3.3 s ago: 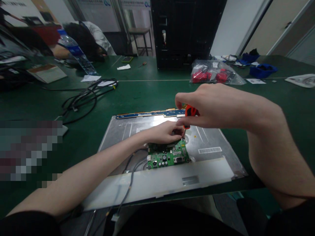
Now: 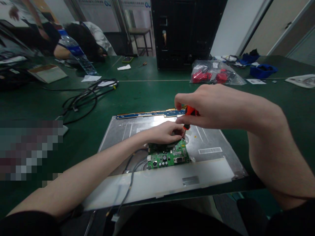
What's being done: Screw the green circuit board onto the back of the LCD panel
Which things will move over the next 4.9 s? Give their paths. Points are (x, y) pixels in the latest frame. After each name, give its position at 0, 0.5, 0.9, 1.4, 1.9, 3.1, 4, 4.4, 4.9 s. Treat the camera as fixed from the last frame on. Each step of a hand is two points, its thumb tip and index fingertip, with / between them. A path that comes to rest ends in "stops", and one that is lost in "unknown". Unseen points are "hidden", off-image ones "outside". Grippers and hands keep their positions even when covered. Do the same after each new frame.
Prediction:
orange and black screwdriver: (189, 114) (190, 114) (189, 116) (188, 117) (188, 121) (189, 115) (190, 117) (190, 117) (192, 114)
right hand: (179, 119)/(180, 112) (180, 118)/(183, 112) (180, 122)/(179, 112) (185, 119)/(179, 114) (179, 113)/(183, 116) (179, 120)/(179, 112) (181, 122)/(179, 110) (186, 120)/(179, 111) (179, 119)/(181, 112)

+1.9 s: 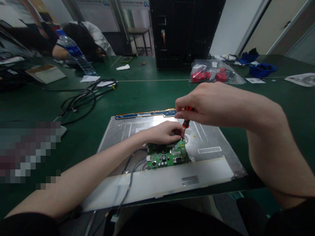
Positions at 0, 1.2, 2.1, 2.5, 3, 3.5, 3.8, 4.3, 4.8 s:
orange and black screwdriver: (187, 121) (188, 114) (189, 116) (189, 116) (190, 114) (190, 115) stops
right hand: (178, 113)/(182, 116) (178, 120)/(178, 112) (180, 122)/(178, 110) (185, 119)/(178, 111) (178, 118)/(180, 112) (179, 121)/(179, 110) (182, 122)/(178, 110) (181, 122)/(179, 109) (179, 122)/(177, 108)

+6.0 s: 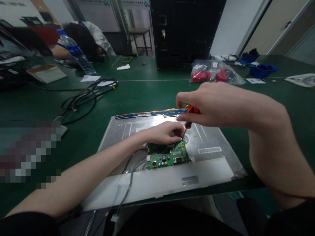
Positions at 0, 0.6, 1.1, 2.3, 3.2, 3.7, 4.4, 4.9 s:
right hand: (179, 117)/(182, 110) (185, 121)/(176, 109) (183, 121)/(179, 110) (182, 119)/(181, 111) (185, 116)/(180, 108) (184, 116)/(179, 108) (186, 118)/(178, 109) (183, 117)/(178, 104)

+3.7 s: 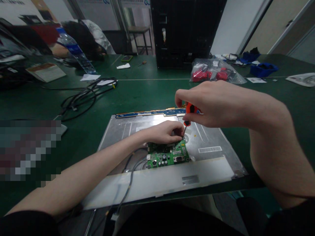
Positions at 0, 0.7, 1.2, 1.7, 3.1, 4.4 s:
orange and black screwdriver: (189, 113) (189, 115) (190, 113) (190, 113) (189, 112) (202, 103)
left hand: (182, 140)/(181, 138) (181, 139)/(182, 138) (180, 139)/(181, 139) (181, 139)/(181, 139) (181, 139)/(181, 138) (151, 132)/(150, 133)
right hand: (185, 115)/(180, 107) (187, 117)/(178, 108) (183, 116)/(178, 103) (182, 117)/(180, 106) (183, 115)/(180, 105) (198, 105)/(192, 93)

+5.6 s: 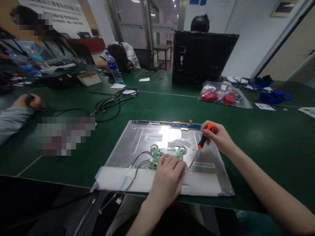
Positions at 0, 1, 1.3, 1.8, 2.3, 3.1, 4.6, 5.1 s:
orange and black screwdriver: (203, 140) (206, 147) (206, 146) (205, 149) (207, 147) (204, 148) (198, 156) (198, 157)
right hand: (200, 131)/(202, 134) (206, 131)/(205, 138) (205, 131)/(205, 137) (204, 132)/(204, 139) (208, 132)/(207, 138) (205, 133)/(204, 138) (202, 154)/(200, 148) (204, 153)/(201, 143)

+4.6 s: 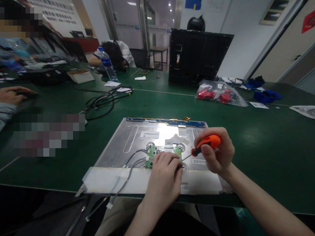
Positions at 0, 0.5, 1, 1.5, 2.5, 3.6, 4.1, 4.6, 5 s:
orange and black screwdriver: (199, 149) (198, 151) (197, 153) (195, 152) (193, 150) stops
right hand: (202, 147)/(200, 140) (204, 146)/(201, 136) (203, 151)/(198, 137) (199, 150)/(196, 134) (191, 153)/(194, 131) (193, 151)/(195, 130) (194, 152)/(194, 128) (192, 150)/(196, 131) (196, 153)/(196, 132)

